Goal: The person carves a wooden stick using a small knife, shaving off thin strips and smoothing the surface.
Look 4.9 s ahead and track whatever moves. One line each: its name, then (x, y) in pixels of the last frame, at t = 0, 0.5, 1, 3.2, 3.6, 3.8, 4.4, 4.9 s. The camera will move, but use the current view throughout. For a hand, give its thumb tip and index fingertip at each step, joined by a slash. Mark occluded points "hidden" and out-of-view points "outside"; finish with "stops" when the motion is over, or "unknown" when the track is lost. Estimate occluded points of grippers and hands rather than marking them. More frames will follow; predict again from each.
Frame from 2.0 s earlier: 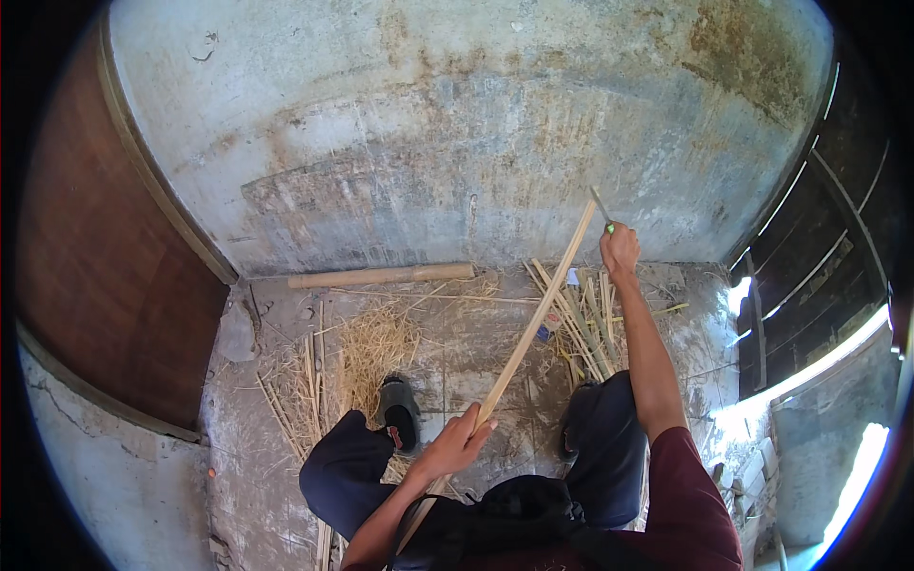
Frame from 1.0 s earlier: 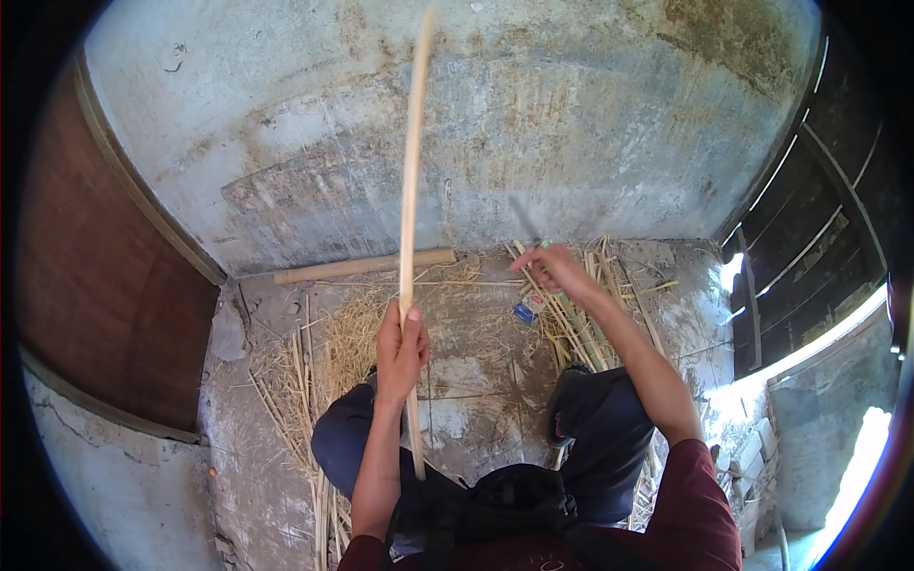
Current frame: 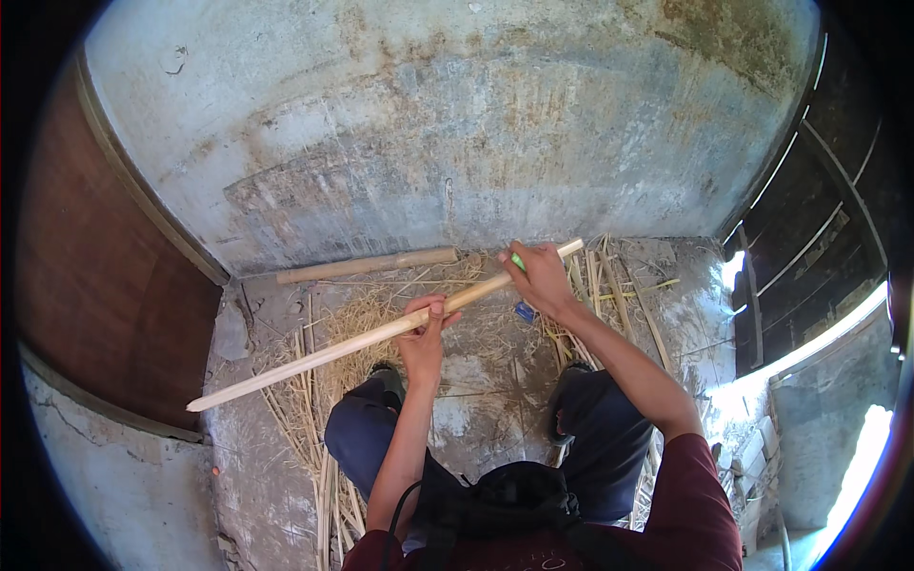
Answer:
long pale bamboo stick: (403, 324) (477, 315) (466, 318) (504, 258) (489, 257) (488, 257) (488, 256) (495, 262)
small knife with green handle: (513, 257) (571, 214) (594, 212) (504, 280) (490, 279) (490, 275) (492, 261) (493, 268)
left hand: (436, 302)/(438, 298) (482, 352)/(471, 335) (444, 336)/(436, 329) (486, 315)/(476, 325) (474, 317)/(464, 327) (474, 316)/(464, 325) (474, 314)/(464, 324) (478, 321)/(466, 330)
right hand: (502, 258)/(513, 261) (561, 217)/(570, 223) (582, 213)/(588, 230) (521, 290)/(511, 281) (505, 286)/(505, 282) (506, 279)/(506, 276) (509, 267)/(507, 265) (510, 272)/(509, 265)

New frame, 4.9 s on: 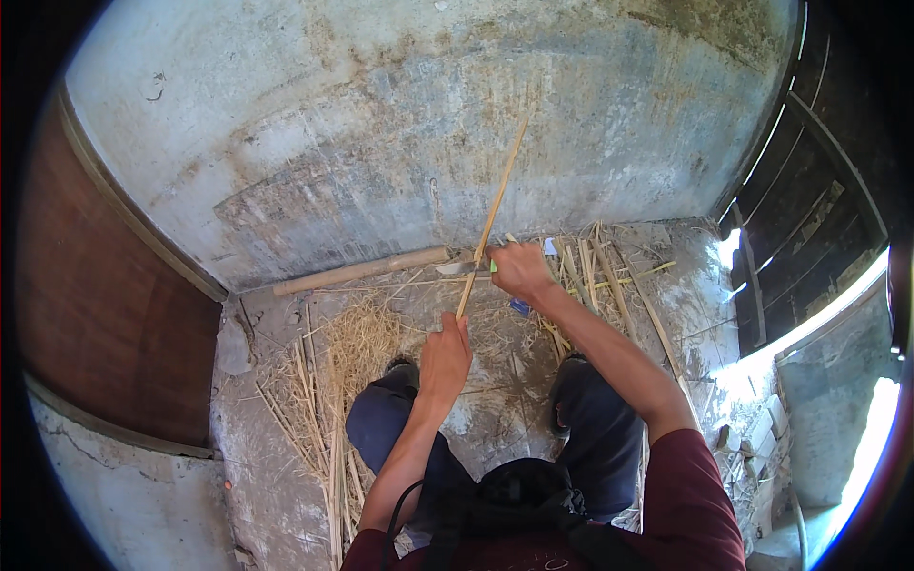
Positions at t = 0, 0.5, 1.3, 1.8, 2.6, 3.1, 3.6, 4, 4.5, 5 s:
small knife with green handle: (478, 266) (543, 221) (486, 290) (518, 234) (503, 262) (489, 288) (486, 283) (476, 300) (467, 306) (480, 274)
left hand: (464, 321)/(453, 330) (472, 332)/(463, 340) (465, 324)/(468, 342) (460, 331)/(458, 351) (470, 332)/(462, 338) (468, 326)/(457, 330) stops
right hand: (495, 269)/(494, 262) (555, 238)/(555, 235) (506, 295)/(501, 286) (527, 256)/(525, 252) (513, 273)/(516, 257) (509, 292)/(508, 290) (508, 290)/(502, 284) (496, 306)/(495, 303) (490, 309)/(494, 308) (497, 280)/(502, 283)

